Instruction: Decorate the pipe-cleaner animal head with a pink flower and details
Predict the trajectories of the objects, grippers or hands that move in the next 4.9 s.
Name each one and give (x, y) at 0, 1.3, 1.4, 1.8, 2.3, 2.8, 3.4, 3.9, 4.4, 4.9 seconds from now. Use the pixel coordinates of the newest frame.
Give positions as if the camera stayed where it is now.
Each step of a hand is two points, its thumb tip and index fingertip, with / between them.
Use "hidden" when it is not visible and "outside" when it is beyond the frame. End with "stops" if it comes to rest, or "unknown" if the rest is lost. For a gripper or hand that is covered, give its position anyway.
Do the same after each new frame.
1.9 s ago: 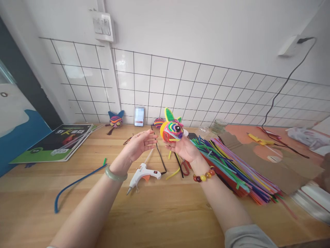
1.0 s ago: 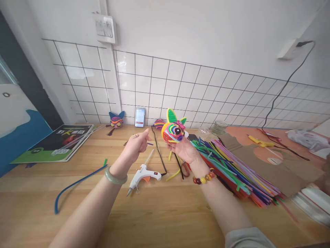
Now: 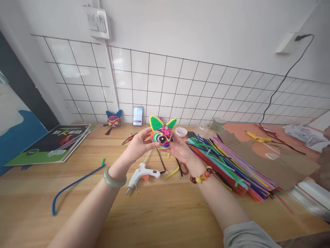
multicolored pipe-cleaner animal head with green ears: (163, 136) (165, 156) (164, 158) (156, 152) (158, 135) (153, 141) (173, 149) (211, 158) (206, 157) (173, 144)
left hand: (162, 145)/(161, 129) (152, 142)/(150, 148) (148, 137)/(145, 146) (159, 129)/(148, 135) (157, 112)/(152, 120) (161, 116)/(152, 121) (160, 117)/(157, 124) (138, 138)/(137, 141) (137, 141)/(137, 141) (150, 152)/(150, 137)
right hand: (169, 143)/(166, 130) (176, 158)/(164, 139) (175, 160)/(162, 141) (167, 154)/(160, 137) (171, 140)/(170, 134) (174, 135)/(173, 129) (176, 131)/(175, 132) (223, 131)/(223, 130) (209, 135)/(213, 137) (176, 123)/(181, 130)

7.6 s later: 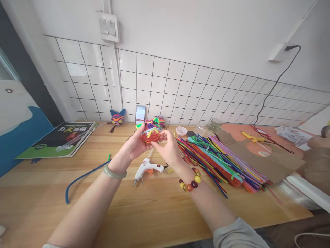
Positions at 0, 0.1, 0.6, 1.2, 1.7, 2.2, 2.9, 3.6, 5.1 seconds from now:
multicolored pipe-cleaner animal head with green ears: (151, 132) (152, 131) (152, 128) (153, 132) (151, 134) (154, 144) (156, 153) (165, 144) (155, 136)
left hand: (145, 124)/(155, 129) (148, 127)/(157, 129) (156, 142)/(155, 127) (153, 147)/(154, 129) (152, 149)/(154, 131) (150, 156)/(157, 137) (150, 166)/(163, 146) (153, 155)/(157, 135) (150, 137)/(153, 131)
right hand: (153, 142)/(160, 135) (154, 141)/(161, 135) (159, 140)/(165, 136) (159, 143)/(164, 140) (159, 145)/(161, 142) (160, 144)/(158, 139) (168, 138)/(165, 136) (169, 124)/(165, 122) (161, 115)/(158, 102)

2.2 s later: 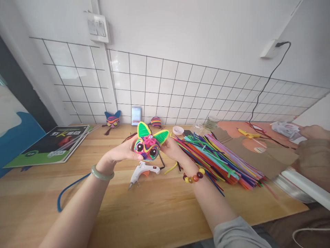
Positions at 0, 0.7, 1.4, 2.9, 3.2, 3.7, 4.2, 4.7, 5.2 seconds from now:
multicolored pipe-cleaner animal head with green ears: (148, 145) (150, 155) (159, 145) (149, 137) (143, 134) (140, 134) (139, 135) (141, 137) (141, 136)
left hand: (143, 159)/(150, 139) (143, 169)/(157, 147) (147, 157)/(151, 137) (144, 139)/(147, 133) (134, 132)/(145, 133) (132, 132)/(144, 133) (130, 133)/(143, 133) (132, 135)/(143, 133) (134, 134)/(140, 130)
right hand: (155, 145)/(153, 140) (162, 139)/(159, 137) (162, 125)/(159, 123) (154, 116)/(150, 103) (159, 128)/(157, 127) (153, 137)/(150, 134) (156, 133)/(153, 131) (154, 137)/(153, 132) (149, 138)/(148, 135)

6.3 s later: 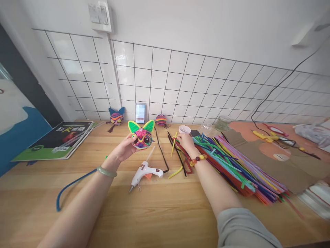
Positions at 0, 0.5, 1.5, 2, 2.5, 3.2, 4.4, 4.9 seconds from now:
multicolored pipe-cleaner animal head with green ears: (142, 137) (147, 140) (153, 142) (155, 144) (156, 147) (155, 146) (151, 144) (152, 145)
pinkish-red pipe cleaner: hidden (168, 139) (175, 154) hidden hidden hidden (172, 164) (172, 164)
left hand: (137, 137)/(142, 132) (141, 137)/(148, 133) (148, 141)/(153, 136) (154, 148)/(158, 139) (154, 152)/(158, 145) (154, 152)/(158, 144) (145, 146)/(152, 142) (147, 147)/(154, 142)
right hand: (179, 138)/(178, 142) (170, 130)/(165, 129) (168, 134)/(164, 135) (168, 133)/(164, 134) (166, 135)/(162, 135) (167, 134)/(163, 135) stops

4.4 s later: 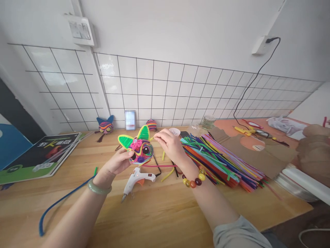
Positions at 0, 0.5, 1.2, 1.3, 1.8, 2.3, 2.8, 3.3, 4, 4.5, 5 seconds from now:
long yellow pipe cleaner: (153, 138) (152, 138) (152, 137) (152, 138) (153, 136) (152, 137) (150, 140) (150, 140) (146, 144) stops
left hand: (134, 152)/(141, 147) (136, 153)/(142, 147) (137, 153)/(143, 148) (137, 153)/(143, 148) (136, 153)/(142, 146) (136, 152)/(142, 145) (137, 153)/(142, 144) (136, 150)/(141, 142) (136, 147)/(141, 143) (140, 149)/(145, 141) (145, 147)/(140, 138)
right hand: (156, 138)/(153, 140) (156, 138)/(153, 140) (155, 138)/(153, 140) (155, 138)/(153, 140) (157, 137)/(156, 139) (157, 138)/(155, 140) (155, 139)/(153, 142) (156, 139)/(154, 141) (151, 144)/(148, 145) stops

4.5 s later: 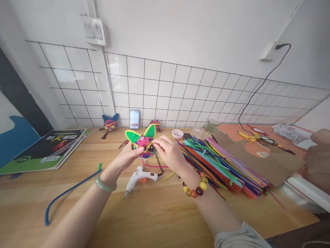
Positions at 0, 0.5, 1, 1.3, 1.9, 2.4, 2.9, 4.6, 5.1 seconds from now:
multicolored pipe-cleaner animal head with green ears: (144, 144) (144, 143) (144, 144) (141, 143) (138, 140) (139, 140) (138, 140) (137, 139) (132, 136)
long yellow pipe cleaner: (150, 145) (150, 145) (150, 143) (151, 141) (152, 186) (134, 187) (123, 191) (151, 174) (153, 156)
left hand: (145, 148)/(150, 140) (150, 146)/(145, 137) (151, 147)/(143, 136) (149, 145)/(138, 131) (146, 142)/(136, 130) (146, 142)/(141, 135) (147, 143)/(139, 133) (144, 141)/(140, 134) (138, 141)/(134, 127)
right hand: (155, 144)/(151, 144) (157, 144)/(152, 143) (157, 144)/(152, 143) (156, 144)/(152, 142) (152, 145)/(150, 142) (148, 144)/(150, 141) (149, 144)/(151, 141) (156, 182)/(153, 181) unknown

